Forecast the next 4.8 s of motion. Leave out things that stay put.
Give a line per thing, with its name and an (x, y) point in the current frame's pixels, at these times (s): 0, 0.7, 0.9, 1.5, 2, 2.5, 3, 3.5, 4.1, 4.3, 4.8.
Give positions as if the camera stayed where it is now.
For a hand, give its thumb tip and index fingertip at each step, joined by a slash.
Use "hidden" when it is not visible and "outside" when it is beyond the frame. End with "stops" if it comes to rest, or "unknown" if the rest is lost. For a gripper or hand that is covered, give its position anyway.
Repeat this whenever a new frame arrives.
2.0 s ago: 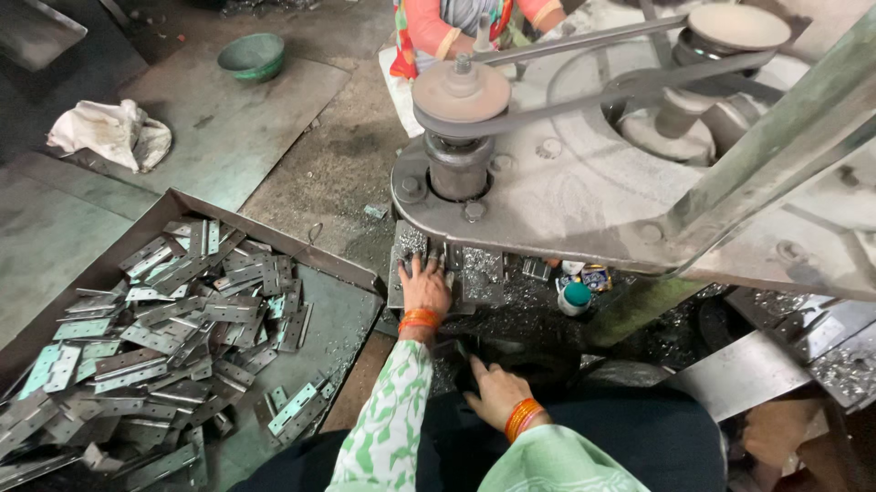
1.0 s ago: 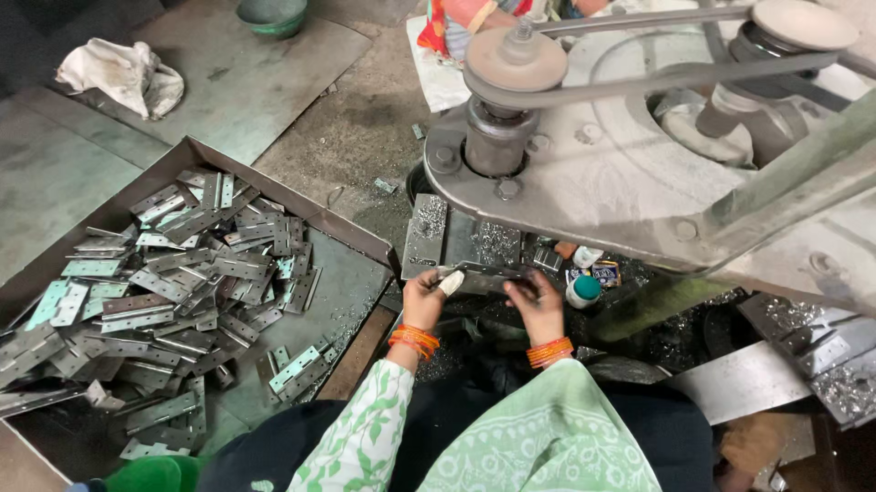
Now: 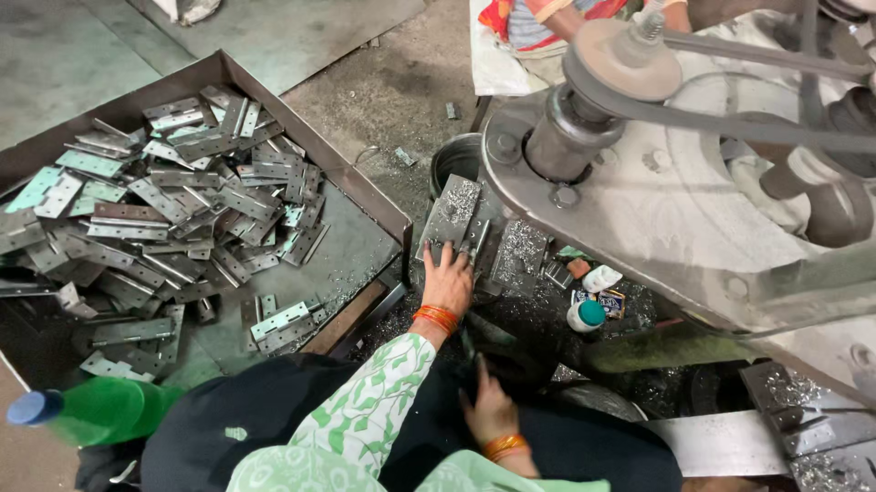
steel hinge: (479, 245) (480, 236) (481, 232) (481, 220) (482, 220) (487, 213) stops
steel hinge: (281, 323) (281, 323) (281, 323) (281, 323) (281, 323) (286, 324) (276, 308) (386, 235) (484, 266) (484, 263) (484, 251)
left hand: (467, 277)/(466, 266) (470, 264)/(470, 253) (470, 261)/(473, 247) (473, 255)/(475, 241) (477, 257)/(473, 250) (311, 298)/(313, 297) (301, 290)/(302, 286) (392, 244)/(388, 199) (453, 295)/(467, 271) (469, 294)/(467, 274) (470, 269)/(471, 258)
right hand: (460, 392)/(484, 353) (462, 395)/(479, 361) (471, 378)/(483, 349) (475, 376)/(487, 348) (463, 396)/(477, 359) (480, 376)/(494, 348) (476, 375)/(489, 345) (474, 374)/(485, 342) (473, 372)/(485, 339) (470, 376)/(484, 339) (473, 381)/(488, 344)

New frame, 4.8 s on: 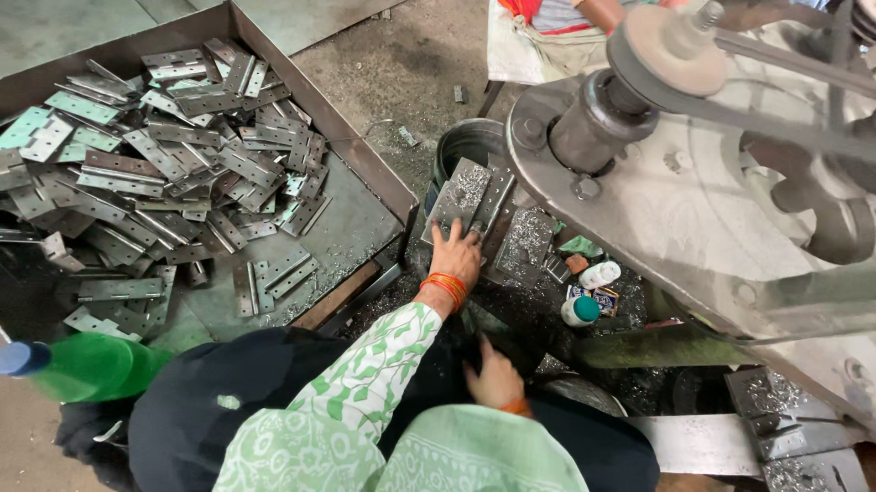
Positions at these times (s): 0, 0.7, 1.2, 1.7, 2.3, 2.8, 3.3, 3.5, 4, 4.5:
steel hinge: (490, 238) (497, 217) (496, 211) (495, 209) (502, 229) (487, 253) (512, 266) (524, 246) (483, 235) (489, 233)
left hand: (474, 255)/(475, 244) (482, 247)/(483, 236) (482, 234)/(484, 226) (484, 241)/(484, 228) (483, 254)/(488, 235) (461, 273)/(462, 264) (482, 250)/(483, 237) (470, 238)/(471, 216) (470, 265)/(473, 247) (474, 257)/(474, 248)
right hand: (465, 366)/(482, 331) (456, 381)/(478, 346) (458, 374)/(481, 342) (464, 367)/(482, 338) (467, 362)/(486, 338) (465, 349)/(481, 325) (530, 272)/(540, 259) (539, 264)/(552, 249) (474, 339)/(488, 308) (465, 372)/(485, 336)

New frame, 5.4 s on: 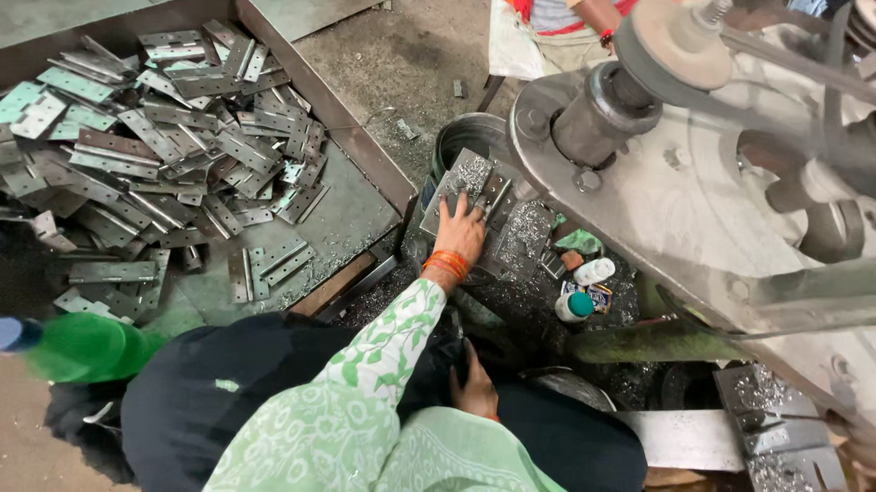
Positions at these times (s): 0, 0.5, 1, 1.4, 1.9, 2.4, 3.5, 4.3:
steel hinge: (285, 261) (285, 261) (285, 261) (299, 249) (351, 207) (511, 241) (482, 221) (491, 211)
dark metal lever handle: (457, 332) (458, 324) (482, 316) (470, 316) (468, 313) (469, 310) (469, 312) (459, 327)
left hand: (483, 226)/(482, 217) (487, 223)/(484, 215) (378, 217)/(372, 202) (302, 249)/(294, 233) (348, 213)/(335, 184) (480, 244)/(475, 223) stops
right hand: (452, 369)/(471, 336) (449, 367)/(469, 334) (478, 350)/(493, 323) (469, 349)/(484, 322) (465, 351)/(478, 319) (465, 348)/(479, 313) (463, 351)/(480, 321) (452, 365)/(471, 332)

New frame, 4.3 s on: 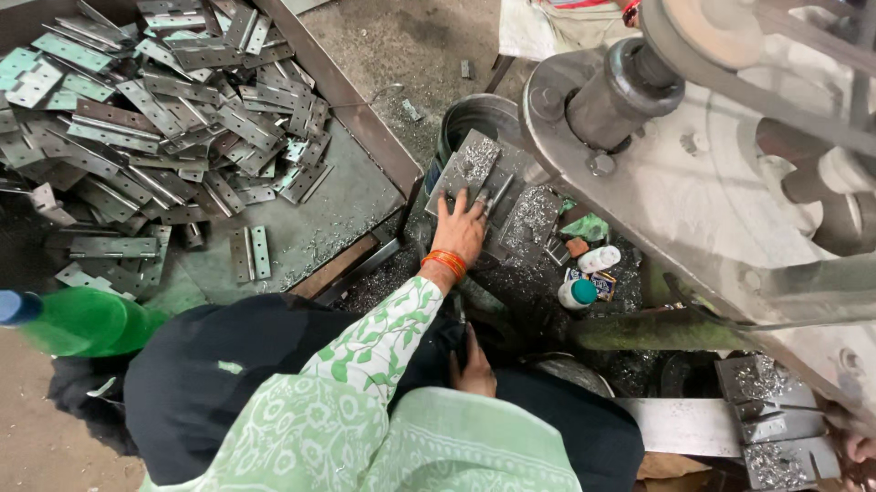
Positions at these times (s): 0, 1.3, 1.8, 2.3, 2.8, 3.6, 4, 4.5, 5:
steel hinge: (498, 197) (507, 176) (500, 180) (505, 189) (493, 234) (528, 256) (511, 229) (495, 210) (496, 203)
dark metal lever handle: (460, 314) (459, 317) (468, 301) (472, 302) (472, 296) hidden hidden (473, 294) (467, 304)
left hand: (478, 228)/(480, 216) (490, 210)/(492, 197) (479, 221)/(484, 202) (487, 212)/(487, 204) (457, 261)/(464, 244) (479, 244)/(488, 232) (474, 242)/(472, 221) (475, 237)/(475, 223) (476, 234)/(477, 220)
right hand: (451, 351)/(472, 319) (452, 355)/(469, 326) (463, 339)/(481, 312) (464, 335)/(481, 309) (464, 327)/(480, 304) (526, 269)/(546, 253) (496, 267)/(495, 248) (469, 332)/(486, 303) (461, 340)/(482, 308)

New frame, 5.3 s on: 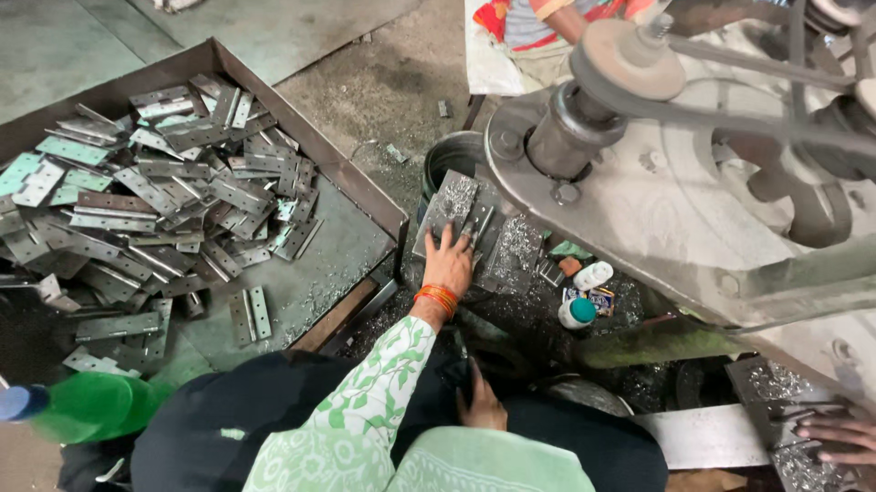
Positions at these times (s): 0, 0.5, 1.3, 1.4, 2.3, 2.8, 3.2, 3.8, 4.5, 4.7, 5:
steel hinge: (480, 228) (487, 221) (484, 211) (486, 210) (489, 210) (489, 210) (489, 210) (489, 210) hidden hidden hidden
steel hinge: (249, 316) (249, 316) (249, 316) (249, 316) (284, 290) (380, 247) (484, 263) (482, 247) (486, 215) stops
dark metal lever handle: (461, 347) (462, 350) (461, 348) (462, 347) (471, 339) (469, 339) (472, 338) (474, 324) (473, 333) (473, 337) (464, 342)
left hand: (470, 261)/(468, 251) (478, 246)/(478, 230) (476, 248)/(474, 233) (475, 244)/(474, 225) (293, 294)/(269, 290) (381, 239)/(354, 200) (465, 265)/(470, 251) (476, 267)/(470, 261) stops
right hand: (457, 391)/(475, 355) (458, 392)/(475, 358) (458, 388)/(475, 354) (459, 392)/(477, 357) (471, 373)/(484, 344) (471, 376)/(483, 345) (471, 373)/(485, 342) (473, 355)/(485, 334) (471, 368)/(484, 337) (471, 373)/(484, 342) (463, 386)/(477, 352)

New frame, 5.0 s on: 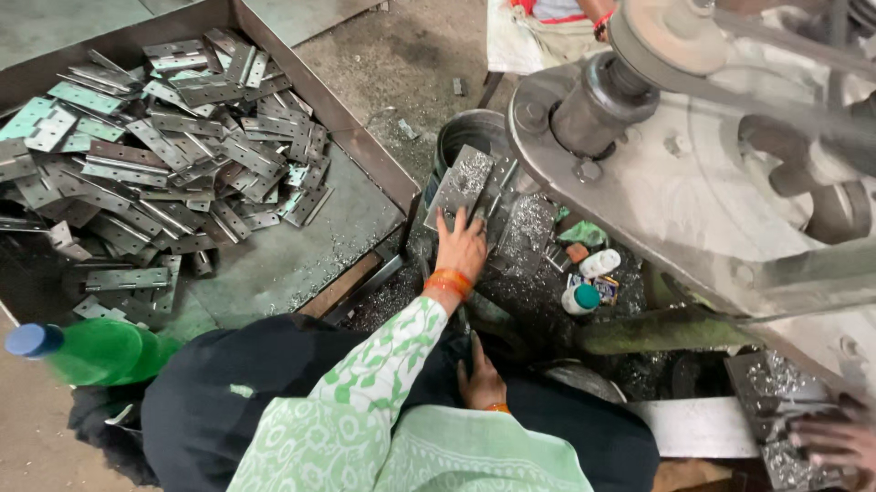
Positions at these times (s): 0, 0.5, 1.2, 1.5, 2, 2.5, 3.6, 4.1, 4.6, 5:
steel hinge: (500, 190) (497, 188) (500, 200) (501, 197) (503, 186) (491, 240) (510, 250) (488, 240) (488, 222) (490, 225)
dark metal lever handle: (464, 321) (467, 327) (465, 330) (475, 316) (467, 324) (476, 310) hidden (482, 298) (471, 325) (473, 326)
left hand: (481, 243)/(477, 236) (483, 236)/(482, 229) (485, 229)/(485, 220) (484, 230)/(485, 217) (489, 220)/(488, 209) (470, 282)/(469, 267) (467, 241)/(460, 214) (474, 272)/(476, 243) (480, 247)/(477, 237) (476, 251)/(476, 238)
right hand: (460, 364)/(476, 332) (461, 368)/(479, 336) (465, 364)/(480, 337) (475, 346)/(488, 323) (467, 359)/(479, 331) (478, 339)/(489, 319) (522, 268)/(531, 254) (492, 296)/(501, 269) (463, 365)/(482, 333) (464, 354)/(482, 325)

